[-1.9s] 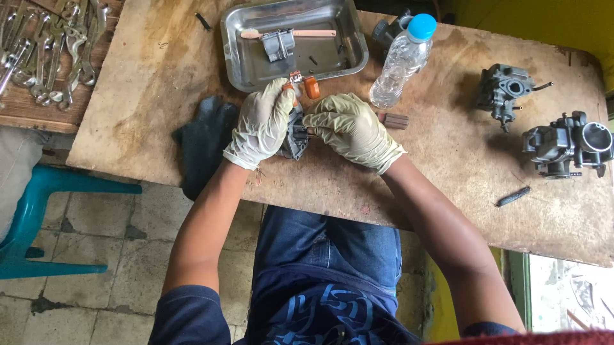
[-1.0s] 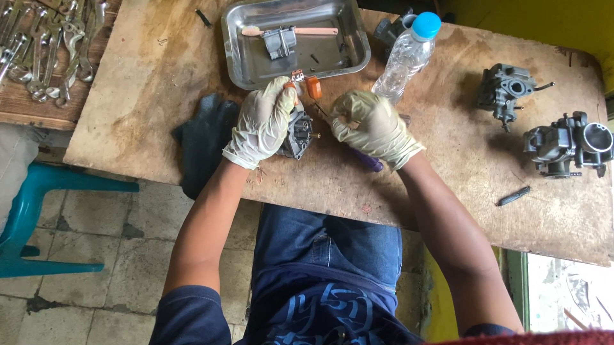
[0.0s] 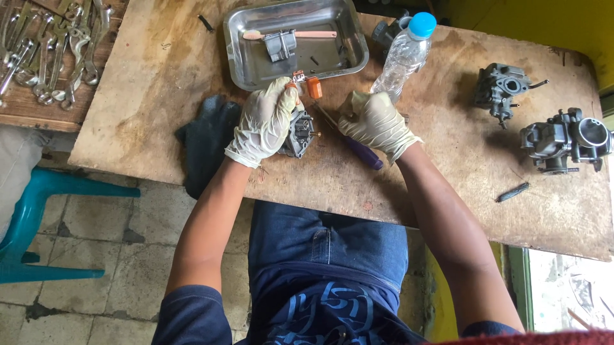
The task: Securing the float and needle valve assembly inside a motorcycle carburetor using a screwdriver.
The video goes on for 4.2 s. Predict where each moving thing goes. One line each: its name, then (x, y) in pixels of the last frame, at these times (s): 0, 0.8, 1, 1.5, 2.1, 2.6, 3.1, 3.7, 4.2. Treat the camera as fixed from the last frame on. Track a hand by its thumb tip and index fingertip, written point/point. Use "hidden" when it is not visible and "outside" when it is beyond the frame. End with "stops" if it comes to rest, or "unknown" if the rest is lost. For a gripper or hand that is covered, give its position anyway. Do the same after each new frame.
orange carburetor float: (303, 86) (303, 89) (303, 90) (309, 100) (308, 103) (308, 105) stops
tiny needle valve: hidden (326, 102) (325, 103) (318, 87) (310, 90) stops
left hand: (290, 88)/(295, 101) (291, 89)/(295, 102) (289, 92)/(295, 101) (291, 101)/(300, 104) (287, 99)/(299, 104) (291, 102)/(297, 110) stops
right hand: (346, 122)/(350, 118) (326, 101)/(328, 100) (324, 103)/(328, 98) (317, 90)/(328, 81) (310, 89)/(315, 76) (307, 90)/(313, 80) (310, 88)/(314, 79) (306, 90)/(312, 76) (304, 91)/(313, 77)

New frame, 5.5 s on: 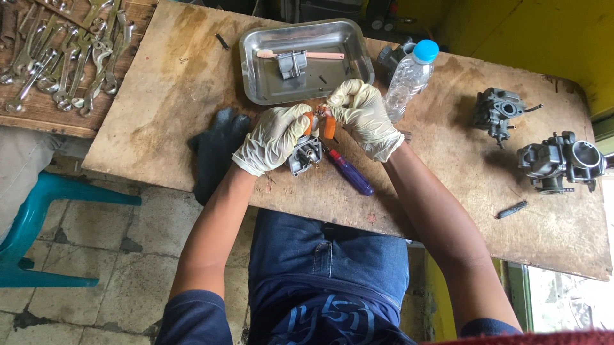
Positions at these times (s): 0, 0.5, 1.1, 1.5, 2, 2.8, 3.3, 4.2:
right hand: (320, 105)/(330, 97) (319, 107)/(327, 95) (333, 101)/(331, 94) (315, 123)/(319, 104) (318, 121)/(315, 108) (323, 125)/(315, 107) (340, 113)/(331, 99) (324, 107)/(330, 97)

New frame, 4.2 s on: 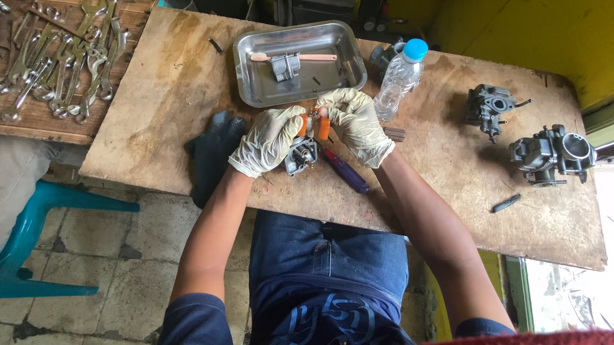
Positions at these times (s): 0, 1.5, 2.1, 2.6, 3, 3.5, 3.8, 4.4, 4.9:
orange carburetor float: (313, 124) (312, 127) (308, 124) (308, 125) (309, 122) (316, 116) (325, 137) (317, 160) (314, 161)
right hand: (318, 107)/(324, 98) (311, 110)/(317, 100) (309, 133)/(312, 108) (310, 130)/(308, 112) (308, 133)/(317, 104) (307, 128)/(318, 96) (321, 153)/(326, 114) (315, 177)/(319, 141) (313, 174)/(316, 142)

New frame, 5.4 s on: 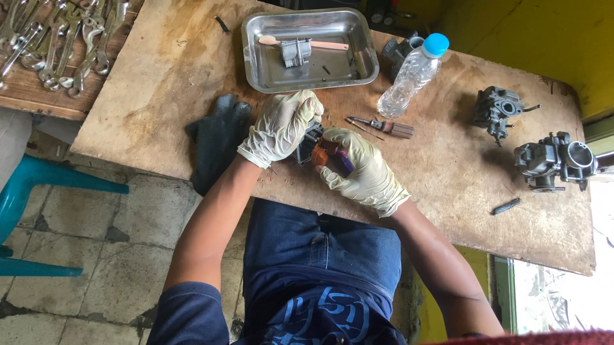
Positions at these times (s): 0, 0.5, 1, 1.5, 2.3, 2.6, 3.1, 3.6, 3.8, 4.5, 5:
left hand: (317, 100)/(310, 121) (316, 99)/(312, 120) (320, 106)/(318, 120) (330, 132)/(330, 123) (325, 141)/(325, 127) (325, 142)/(324, 129) (322, 142)/(322, 129) (319, 143)/(323, 130) (321, 143)/(323, 131) (316, 143)/(322, 131) (315, 145)/(318, 135)
right hand: (317, 169)/(323, 136) (315, 166)/(321, 133) (314, 166)/(321, 132) (320, 163)/(324, 131) (310, 160)/(319, 132) (310, 160)/(318, 131) (311, 167)/(323, 130) (310, 167)/(323, 133) (314, 167)/(323, 140) (340, 149)/(341, 135) (355, 109)/(352, 105)

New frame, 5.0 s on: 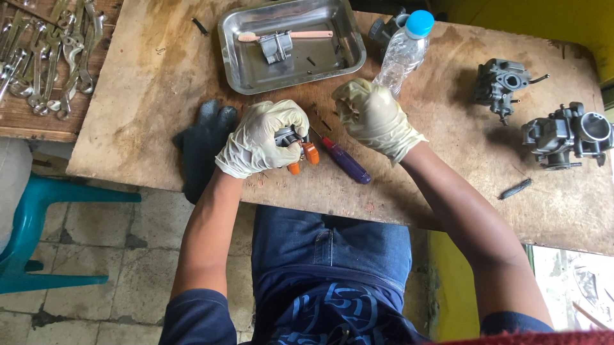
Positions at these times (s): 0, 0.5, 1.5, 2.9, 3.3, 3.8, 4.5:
right hand: (340, 102)/(338, 99) (328, 115)/(324, 114) (302, 125)/(307, 129) (306, 123)/(308, 128) (304, 123)/(307, 128) (305, 127)/(310, 129) (302, 131)/(308, 130)

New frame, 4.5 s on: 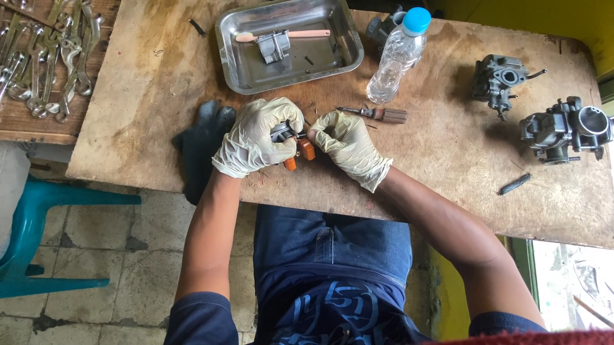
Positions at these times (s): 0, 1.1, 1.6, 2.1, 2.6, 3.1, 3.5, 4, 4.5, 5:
right hand: (302, 131)/(307, 130) (304, 131)/(307, 133) (303, 131)/(307, 133) (297, 131)/(300, 137) (292, 131)/(297, 133) (293, 134)/(299, 136) (289, 130)/(296, 135) (299, 127)/(305, 136) (295, 129)/(299, 136) (294, 163)/(299, 138)

